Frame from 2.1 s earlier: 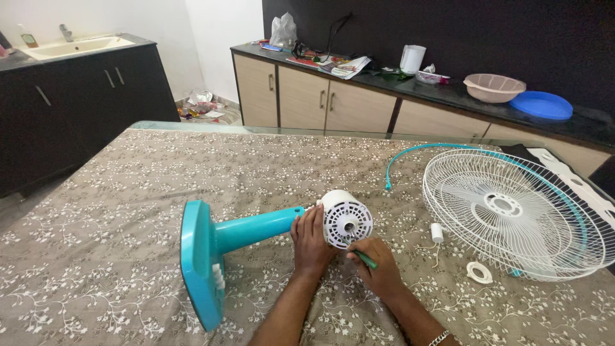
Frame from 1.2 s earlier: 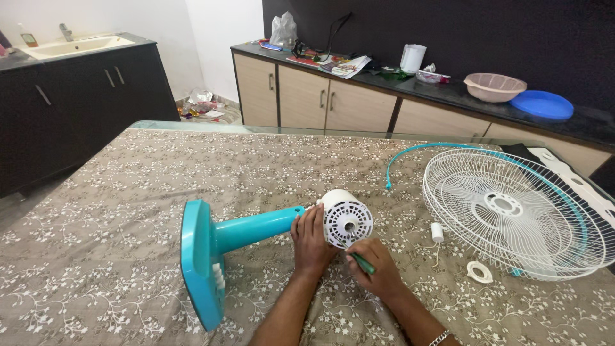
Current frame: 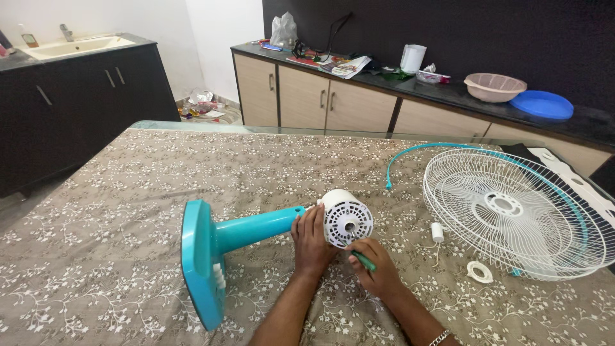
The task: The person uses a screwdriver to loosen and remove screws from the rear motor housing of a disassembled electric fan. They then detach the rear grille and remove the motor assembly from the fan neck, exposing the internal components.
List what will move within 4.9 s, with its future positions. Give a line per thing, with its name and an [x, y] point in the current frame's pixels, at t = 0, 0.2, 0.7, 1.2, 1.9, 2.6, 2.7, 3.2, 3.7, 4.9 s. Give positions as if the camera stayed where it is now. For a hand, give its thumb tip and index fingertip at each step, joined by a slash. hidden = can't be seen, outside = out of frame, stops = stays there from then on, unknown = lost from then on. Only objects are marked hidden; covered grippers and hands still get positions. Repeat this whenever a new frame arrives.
green-handled screwdriver: [360, 257] [358, 258] [359, 255] [362, 254] [361, 254] [359, 254] [358, 254] [358, 256] [365, 239] [351, 237]
right hand: [351, 257]/[349, 250] [348, 256]/[347, 249] [347, 254]/[346, 247] [354, 253]/[352, 249] [351, 251]/[350, 245] [349, 253]/[347, 245] [348, 254]/[346, 245] [347, 256]/[344, 248] [358, 245]/[361, 233] [340, 240]/[342, 230]

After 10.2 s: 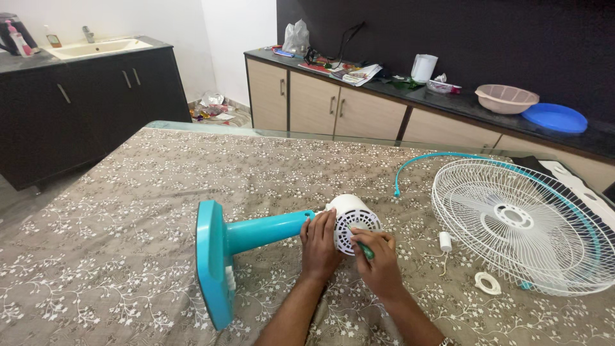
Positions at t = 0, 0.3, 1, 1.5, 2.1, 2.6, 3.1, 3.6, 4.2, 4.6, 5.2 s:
green-handled screwdriver: [364, 247] [367, 248] [376, 234] [375, 234] [376, 235] [378, 236] [377, 237] [378, 238] [377, 237] [390, 237] [388, 238]
right hand: [353, 245]/[354, 237] [354, 244]/[356, 237] [366, 233]/[363, 226] [365, 232]/[362, 224] [366, 234]/[364, 226] [368, 235]/[367, 226] [367, 237]/[367, 230] [368, 237]/[368, 231] [366, 237]/[364, 229] [381, 236]/[379, 229] [378, 236]/[377, 229]

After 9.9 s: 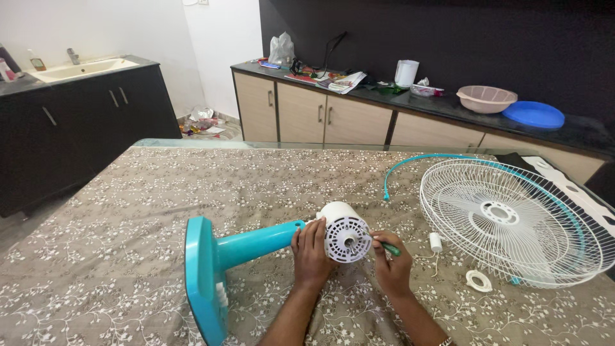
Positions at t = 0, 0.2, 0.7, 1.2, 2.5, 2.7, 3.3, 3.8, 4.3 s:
green-handled screwdriver: [385, 246] [383, 245] [377, 248] [371, 245] [360, 238] stops
left hand: [339, 256]/[322, 219] [337, 253]/[322, 219] [337, 257]/[322, 218] [341, 257]/[334, 224] stops
right hand: [375, 243]/[377, 238] [372, 243]/[375, 238] [365, 245]/[368, 240] [362, 245]/[365, 237] [361, 245]/[362, 233] [359, 251]/[362, 243] [365, 249]/[366, 239] [357, 252]/[357, 241] [354, 255]/[357, 245]

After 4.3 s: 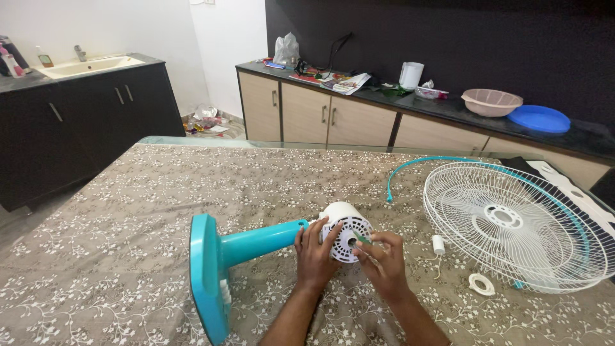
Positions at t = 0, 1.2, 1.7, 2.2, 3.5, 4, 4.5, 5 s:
green-handled screwdriver: [362, 238] [350, 224] [355, 224] [353, 221] [352, 222] [355, 218] [406, 237] [401, 233]
right hand: [357, 255]/[361, 245] [351, 231]/[358, 226] [347, 232]/[363, 229] [348, 234]/[357, 225] [346, 236]/[357, 228] [352, 230]/[356, 219] [397, 246]/[400, 245] [394, 235]/[389, 230]

